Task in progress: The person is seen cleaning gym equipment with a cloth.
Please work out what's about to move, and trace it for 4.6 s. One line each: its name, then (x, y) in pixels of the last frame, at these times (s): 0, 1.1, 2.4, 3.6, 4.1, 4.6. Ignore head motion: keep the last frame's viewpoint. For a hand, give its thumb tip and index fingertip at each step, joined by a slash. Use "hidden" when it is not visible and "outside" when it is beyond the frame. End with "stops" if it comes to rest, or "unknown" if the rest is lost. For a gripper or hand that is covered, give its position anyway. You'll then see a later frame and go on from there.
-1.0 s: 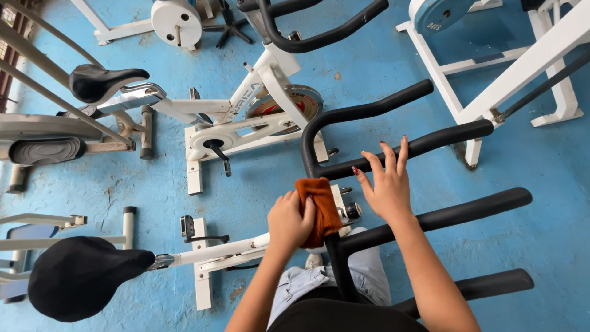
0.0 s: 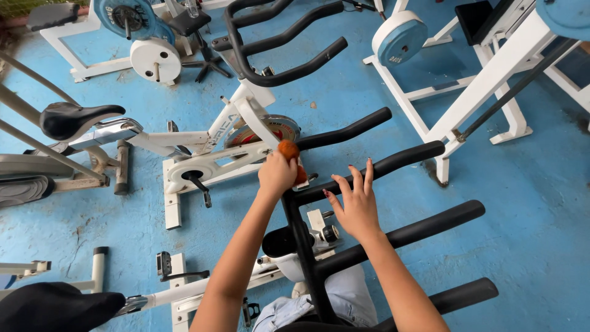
orange cleaning cloth: (291, 157) (297, 154) (307, 168) (376, 128) (305, 158) (359, 140)
left hand: (295, 162)/(280, 159) (296, 159)/(294, 153) (320, 157)/(316, 143) (362, 140)/(364, 113) (293, 167)/(286, 151) (351, 149)/(351, 130)

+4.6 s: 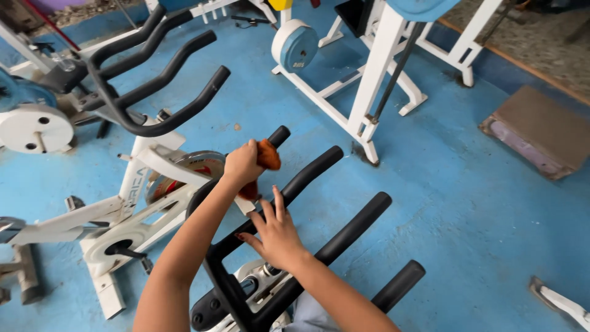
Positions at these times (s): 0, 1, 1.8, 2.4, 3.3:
orange cleaning cloth: (265, 159) (204, 244) (263, 246) (338, 174) (275, 227)
left hand: (260, 169)/(253, 151) (201, 251)/(178, 229) (253, 235)/(259, 210) (323, 174)/(328, 150) (264, 232)/(267, 202)
right hand: (239, 236)/(251, 215) (241, 241)/(249, 218) (311, 192)/(301, 188) (346, 195)/(359, 177) (324, 192)/(320, 185)

